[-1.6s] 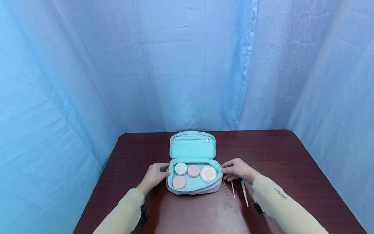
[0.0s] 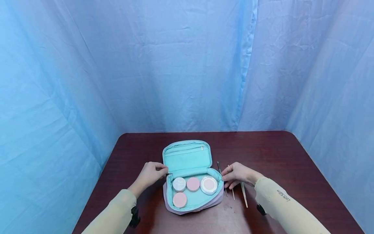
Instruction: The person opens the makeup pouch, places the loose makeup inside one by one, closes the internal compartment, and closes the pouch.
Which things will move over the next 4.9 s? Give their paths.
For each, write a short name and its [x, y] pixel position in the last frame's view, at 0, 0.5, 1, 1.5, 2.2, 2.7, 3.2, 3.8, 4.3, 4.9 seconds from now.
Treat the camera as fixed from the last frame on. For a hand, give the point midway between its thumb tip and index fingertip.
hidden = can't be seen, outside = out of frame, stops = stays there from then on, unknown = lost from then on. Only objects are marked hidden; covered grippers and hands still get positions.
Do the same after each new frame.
left hand: [169, 170] [171, 164] [172, 160] [171, 159] [173, 157] [174, 155] [174, 156] stops
right hand: [221, 177] [221, 177] [219, 170] stops

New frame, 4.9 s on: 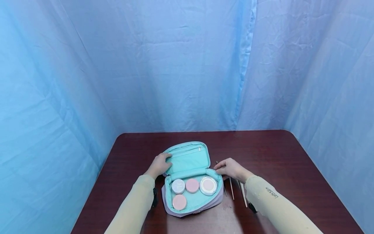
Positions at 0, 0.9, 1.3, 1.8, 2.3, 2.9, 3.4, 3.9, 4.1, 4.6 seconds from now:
left hand: [173, 159] [172, 159] [172, 159] [170, 161] [168, 159] [169, 154] [170, 153] [174, 150] [174, 151] [172, 156]

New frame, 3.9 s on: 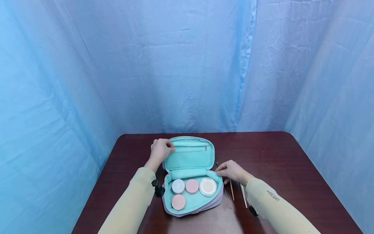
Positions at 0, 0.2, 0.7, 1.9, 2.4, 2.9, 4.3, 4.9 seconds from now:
right hand: [217, 173] [217, 173] [217, 172] [241, 172] [242, 178] [242, 181] [240, 181] [240, 178]

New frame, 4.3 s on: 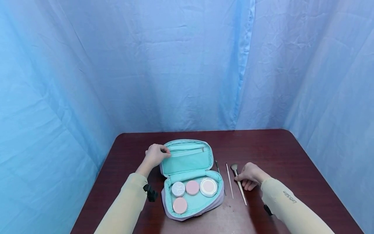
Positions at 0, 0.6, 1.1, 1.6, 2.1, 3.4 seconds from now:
large makeup brush with cream handle: [240, 184] [240, 181] [238, 174] [235, 167] [228, 160] hidden
right hand: [239, 180] [239, 177] [238, 170] [235, 164] [228, 157] unknown

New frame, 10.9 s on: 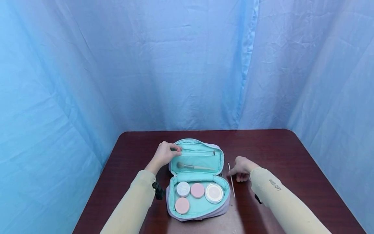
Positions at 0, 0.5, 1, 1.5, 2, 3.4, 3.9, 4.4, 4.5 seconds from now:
thin pink makeup brush: [232, 180] [231, 180] [232, 180] [234, 180] [238, 180] [238, 172] [237, 165] [236, 160] [235, 160]
right hand: [232, 176] [231, 175] [231, 174] [234, 176] [236, 175] [236, 169] [234, 162] [234, 157] [233, 156]

